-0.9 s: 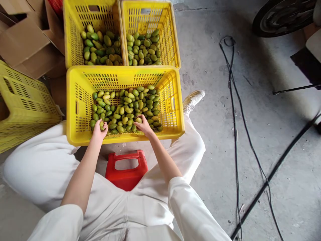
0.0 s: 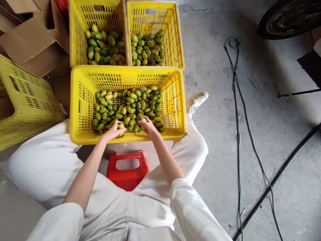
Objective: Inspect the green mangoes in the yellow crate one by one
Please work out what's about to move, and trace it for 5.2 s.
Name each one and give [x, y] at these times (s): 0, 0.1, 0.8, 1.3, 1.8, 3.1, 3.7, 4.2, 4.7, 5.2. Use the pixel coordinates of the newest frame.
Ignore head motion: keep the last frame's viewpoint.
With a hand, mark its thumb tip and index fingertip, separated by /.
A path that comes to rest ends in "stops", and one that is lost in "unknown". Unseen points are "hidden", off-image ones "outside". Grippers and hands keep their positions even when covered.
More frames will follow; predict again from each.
small yellow-green mango: [121, 127] [123, 127] [122, 128] [123, 127] [123, 125] [118, 124] [124, 129] [113, 120] [113, 120] [113, 117]
left hand: [128, 129]/[121, 125] [128, 129]/[124, 125] [126, 131]/[121, 125] [130, 131]/[124, 128] [124, 126]/[123, 125] [123, 127]/[117, 120] [126, 132]/[125, 127] [113, 116]/[112, 116] [117, 115]/[113, 114] [112, 115]/[113, 112]
right hand: [136, 121]/[140, 119] [136, 121]/[139, 119] [134, 122]/[139, 120] [132, 122]/[134, 119] [130, 124]/[133, 121] [132, 122]/[138, 118] [136, 118]/[136, 117] [137, 118]/[141, 118] [140, 115]/[139, 112] [147, 110]/[144, 111]

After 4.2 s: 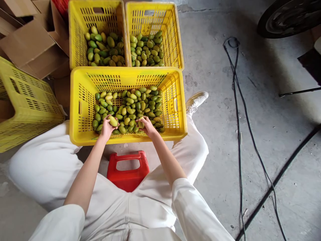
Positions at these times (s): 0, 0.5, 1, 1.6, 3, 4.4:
oblong yellowish mango: [141, 123] [140, 119] [145, 116] [144, 117] [143, 117] [147, 121]
right hand: [136, 119]/[141, 118] [140, 116]/[139, 112] [147, 111]/[144, 111] [143, 113]/[145, 113] [142, 112]/[143, 114] [145, 114]/[147, 116]

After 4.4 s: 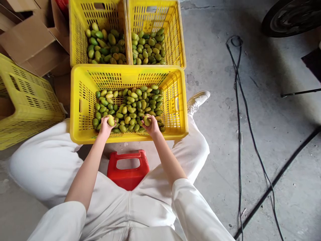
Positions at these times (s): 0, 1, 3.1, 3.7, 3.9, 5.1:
small yellow-green mango: [110, 120] [110, 122] [115, 121] stops
oblong yellowish mango: [147, 120] [148, 117] [146, 121] [143, 118] [143, 118] [112, 55]
left hand: [112, 113]/[108, 116] [111, 114]/[110, 118] [121, 119]/[117, 116] [120, 125]/[119, 120] stops
right hand: [146, 113]/[147, 115] [149, 109]/[148, 114] [145, 114]/[145, 114] [144, 116]/[145, 115] [144, 115]/[145, 114] [118, 61]/[113, 59]

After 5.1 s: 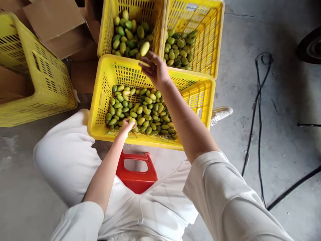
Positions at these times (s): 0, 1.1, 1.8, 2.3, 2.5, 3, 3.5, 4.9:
dark green mango: [114, 88] hidden hidden [114, 87] [114, 87] [128, 104] [133, 120] [141, 122]
plump pale yellow mango: hidden hidden [142, 120] [142, 120] [142, 116] [145, 115] [165, 120] [161, 126]
left hand: [134, 122]/[132, 118] [201, 23]/[198, 23] [115, 94]/[117, 89] [122, 88]/[119, 85] [117, 89]/[116, 89] [132, 106]/[129, 103] [135, 112]/[132, 120] [142, 119]/[141, 116]
right hand: [150, 57]/[144, 53] [150, 130]/[146, 130] [145, 126]/[141, 125] [142, 126]/[136, 122] [141, 125]/[137, 122] [141, 119]/[142, 116] [158, 116]/[155, 119] [157, 120]/[159, 119]

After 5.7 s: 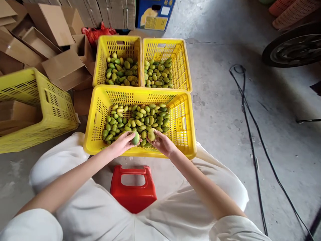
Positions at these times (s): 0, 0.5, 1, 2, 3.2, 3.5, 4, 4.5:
dark green mango: [135, 138] [126, 130] [121, 126] [127, 120] [123, 110] [120, 113] stops
plump pale yellow mango: [151, 135] [155, 132] [161, 131] [158, 124] [164, 116] [168, 117] stops
left hand: [136, 134]/[135, 134] [136, 127]/[133, 126] [130, 127]/[123, 123] [135, 118]/[131, 116] [120, 104]/[121, 100] [127, 107]/[121, 106] [123, 108]/[125, 105] [124, 101]/[123, 106]
right hand: [152, 131]/[153, 130] [153, 127]/[152, 126] [154, 123]/[159, 125] [154, 117]/[154, 117] [166, 110]/[164, 110] [162, 111]/[165, 111] [167, 108]/[168, 108] [164, 108]/[164, 109]

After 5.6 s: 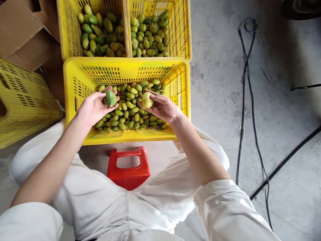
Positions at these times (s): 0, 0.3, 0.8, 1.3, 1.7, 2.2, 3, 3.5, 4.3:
dark green mango: [110, 98] [111, 98] [111, 100] [109, 103] [114, 102] [111, 104] [110, 106] [116, 101] [113, 100]
plump pale yellow mango: [147, 100] [152, 104] [147, 100] [155, 100] [150, 98] [154, 99] [154, 100] [150, 100] [154, 95]
left hand: [107, 93]/[110, 88] [117, 93]/[112, 91] [116, 93]/[114, 90] [124, 102]/[112, 96] [120, 101]/[117, 95] [122, 104]/[115, 98] [125, 105]/[115, 101] [121, 93]/[117, 95] [113, 84]/[109, 94]
right hand: [145, 94]/[146, 90] [141, 99]/[148, 96] [148, 90]/[145, 92] [144, 92]/[151, 96] [147, 91]/[150, 93] [144, 93]/[150, 92] [143, 96]/[149, 93] [146, 90]/[151, 91] [152, 80]/[152, 89]

